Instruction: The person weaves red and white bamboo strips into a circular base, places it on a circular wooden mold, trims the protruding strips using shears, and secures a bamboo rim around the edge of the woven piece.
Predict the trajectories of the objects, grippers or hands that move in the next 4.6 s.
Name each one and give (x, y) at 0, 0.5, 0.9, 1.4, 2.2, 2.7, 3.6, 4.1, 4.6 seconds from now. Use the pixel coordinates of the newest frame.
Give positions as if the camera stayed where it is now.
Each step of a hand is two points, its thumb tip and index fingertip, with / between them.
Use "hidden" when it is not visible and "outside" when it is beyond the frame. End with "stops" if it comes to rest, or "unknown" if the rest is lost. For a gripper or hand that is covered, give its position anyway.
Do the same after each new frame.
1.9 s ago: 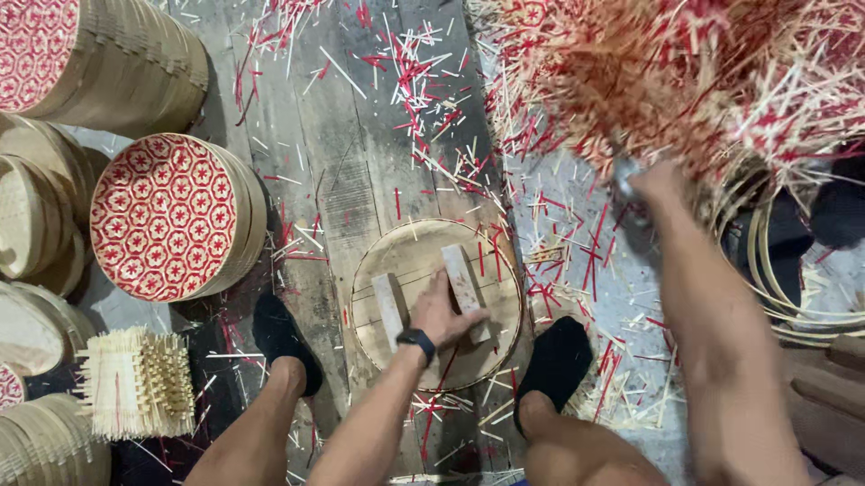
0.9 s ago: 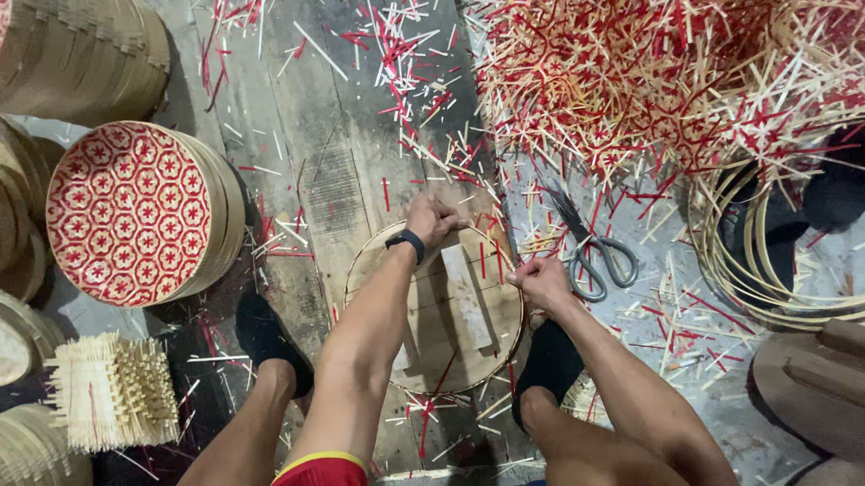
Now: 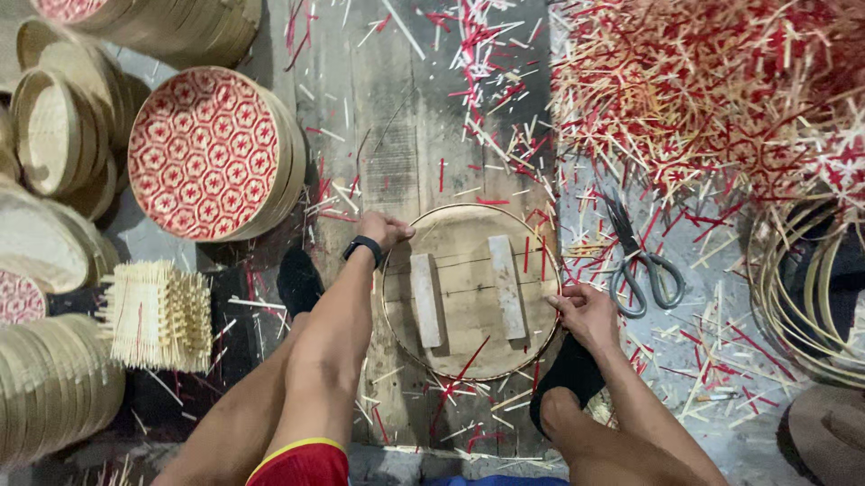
round wooden mold with two handles: (470, 292) (473, 289) (484, 250) (487, 247) (475, 214) (506, 223) (534, 247) (558, 334) (561, 308)
round red and white woven tray: (470, 292) (468, 293) (478, 254) (482, 253) (458, 226) (500, 234) (522, 262) (396, 230) (421, 183)
left hand: (410, 232)/(402, 231) (388, 285)/(385, 290) (414, 290)/(410, 296) (443, 319)/(432, 320) (421, 286)/(390, 262) (445, 260)/(430, 224) (505, 297)/(487, 251) (299, 238)/(326, 236) (402, 243)/(400, 237)
right hand: (552, 299)/(562, 297) (553, 297)/(559, 298) (566, 280)/(571, 274) (566, 284)/(574, 283) (464, 257)/(481, 228) (482, 265)/(483, 240) (512, 299)/(513, 276) (620, 367)/(585, 321) (632, 328)/(614, 289)

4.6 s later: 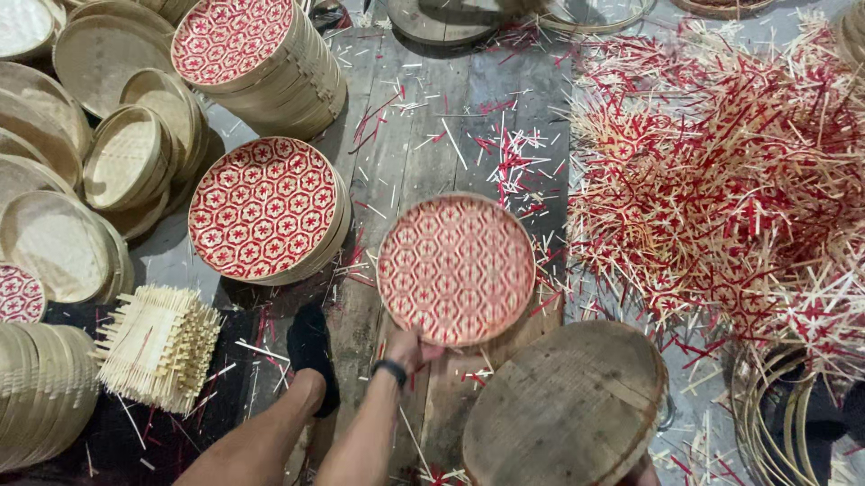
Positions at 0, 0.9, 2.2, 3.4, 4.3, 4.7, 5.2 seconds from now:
round wooden mold with two handles: (564, 409) (525, 362) (505, 314) hidden hidden hidden hidden
round red and white woven tray: (456, 270) (463, 11) stops
red and white woven bamboo mat: hidden hidden outside (500, 311) (497, 307) (492, 309) (487, 304)
left hand: (420, 320)/(417, 315) (175, 429)/(174, 405) outside (455, 337)/(417, 298) (454, 339)/(413, 303) (465, 411)/(487, 343) (463, 408)/(488, 348)
right hand: (629, 441)/(611, 403) (605, 404)/(583, 383) (547, 402)/(531, 413) (592, 403)/(596, 403) (548, 355)/(584, 333) (547, 362)/(582, 337) (559, 360)/(588, 344)

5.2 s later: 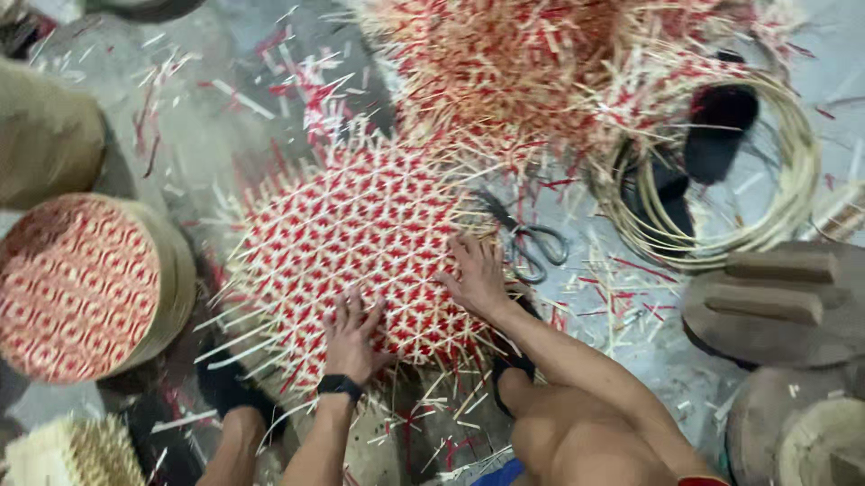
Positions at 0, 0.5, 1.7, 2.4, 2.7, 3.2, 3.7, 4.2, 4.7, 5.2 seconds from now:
red and white woven bamboo mat: (358, 259) (357, 259) (399, 245) stops
thin bamboo hoop: hidden (712, 171) (353, 236) (343, 291) (310, 267) (329, 279) (327, 247) (378, 254) (376, 245) (385, 251)
left hand: (393, 359)/(383, 297) (391, 365)/(381, 297) (111, 293)/(177, 283) (140, 322)/(171, 363) (120, 331)/(159, 356) (152, 330)/(181, 343) (194, 304)/(215, 304) (308, 298)/(295, 288) (308, 292)/(298, 285) (313, 293)/(304, 288)
right hand: (443, 269)/(459, 239) (642, 253)/(652, 247) (533, 93)/(504, 107) (457, 126)/(455, 170) (465, 141)/(445, 175) (474, 172)/(449, 203) (444, 206)/(444, 200) (452, 224)/(455, 211) (450, 218)/(453, 211) (461, 221)/(466, 213)

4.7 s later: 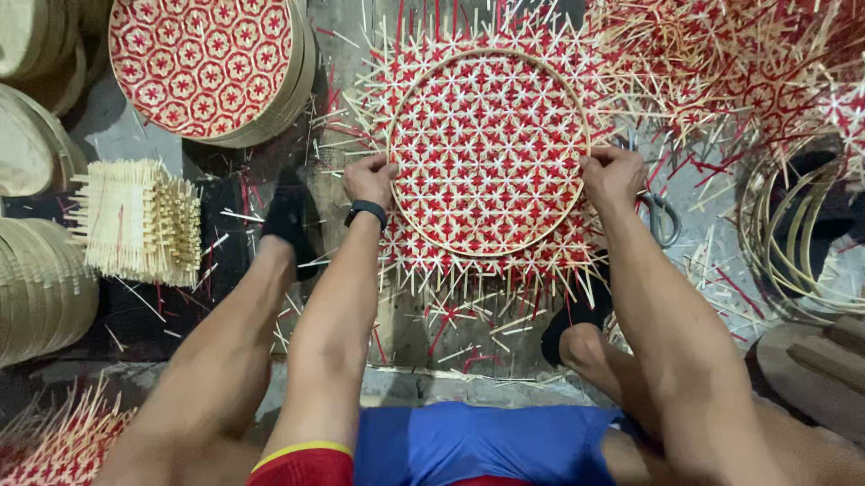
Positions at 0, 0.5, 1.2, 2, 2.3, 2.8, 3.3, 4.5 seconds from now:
red and white woven bamboo mat: (487, 153) (487, 153) (487, 153) (489, 172) (487, 171) (484, 186) (488, 186) (476, 189)
thin bamboo hoop: (488, 153) (490, 163) (486, 164) (490, 163) (491, 161) (488, 174) (492, 176) (476, 184)
left hand: (393, 169)/(385, 157) (395, 172)/(387, 162) (393, 174)/(387, 166) (484, 56)/(480, 58) (487, 61)/(485, 51) (503, 57)/(479, 84) (487, 58)/(475, 77) (396, 113)/(396, 131)
right hand: (585, 160)/(590, 153) (589, 169)/(597, 163) (585, 169)/(590, 166) (454, 267)/(457, 215) (456, 258)/(456, 213) (554, 81)/(557, 113) (573, 99)/(566, 126) (475, 63)/(494, 52)

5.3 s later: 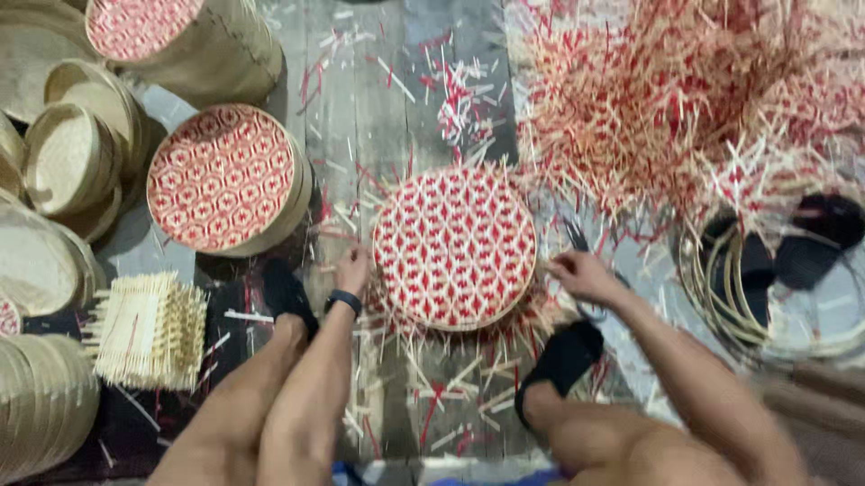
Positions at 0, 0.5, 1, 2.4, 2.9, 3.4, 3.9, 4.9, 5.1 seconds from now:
metal shears: (578, 243) (578, 243) hidden (566, 290) (557, 256) (563, 259) (572, 259) (566, 261) (565, 267)
round wooden mold with two handles: hidden hidden (470, 236) (466, 248) (471, 249) (479, 250) (481, 257) (469, 259) (473, 262)
red and white woven bamboo mat: (454, 248) (453, 252) (473, 243) (468, 254) (472, 253) (480, 254) (478, 260) (469, 262) (473, 265)
left hand: (365, 246)/(365, 252) (351, 244)/(365, 258) (385, 244)/(385, 243) (472, 279)/(418, 260) (473, 284)/(422, 262) (472, 290)/(427, 253) (466, 295)/(430, 250) (506, 299)/(485, 249) (504, 304)/(489, 252)
right hand: (551, 267)/(557, 266) (540, 232)/(540, 245) (583, 216)/(555, 215) (554, 301)/(581, 296) (554, 268)/(577, 261) (563, 273)/(590, 261) (567, 264)/(590, 252) (565, 272)/(581, 269) (562, 267)/(585, 261)

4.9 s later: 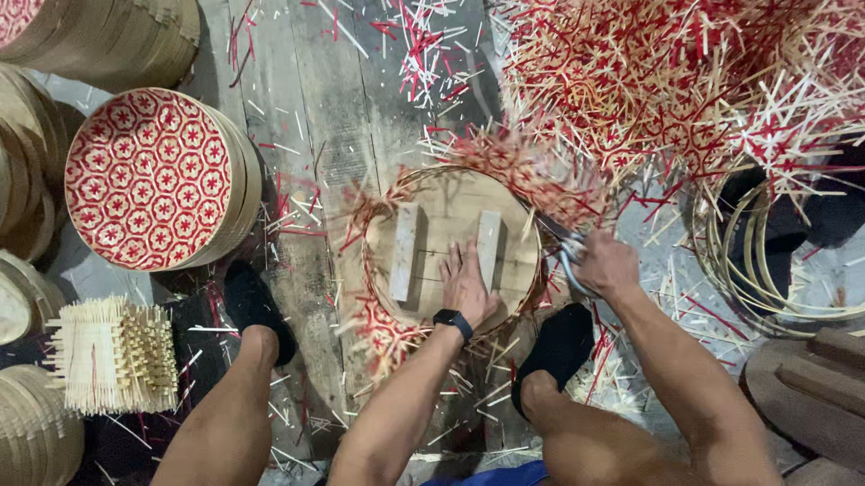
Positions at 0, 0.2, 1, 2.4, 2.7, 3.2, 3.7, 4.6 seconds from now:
metal shears: (566, 244) (565, 251) (573, 248) (563, 231) (541, 213) (527, 210) (518, 225) hidden
round wooden mold with two handles: (451, 251) (456, 255) (457, 262) (448, 268) (452, 270) (451, 274) (441, 276) (434, 280)
red and white woven bamboo mat: (451, 254) (456, 258) (457, 262) (448, 267) (452, 268) (448, 272) (441, 272) (434, 277)
left hand: (497, 294)/(469, 238) (496, 300)/(473, 242) (463, 307)/(478, 264) (437, 314)/(468, 292) (439, 311)/(471, 298) (421, 328)/(456, 309) (493, 251)/(428, 232) (500, 302)/(456, 248)
right hand: (566, 255)/(584, 247) (561, 248)/(588, 238) (582, 258)/(583, 242) (573, 251)/(577, 244) (555, 231)/(562, 228) (546, 222)/(554, 216) (545, 230)/(553, 219) (546, 245)/(558, 239)

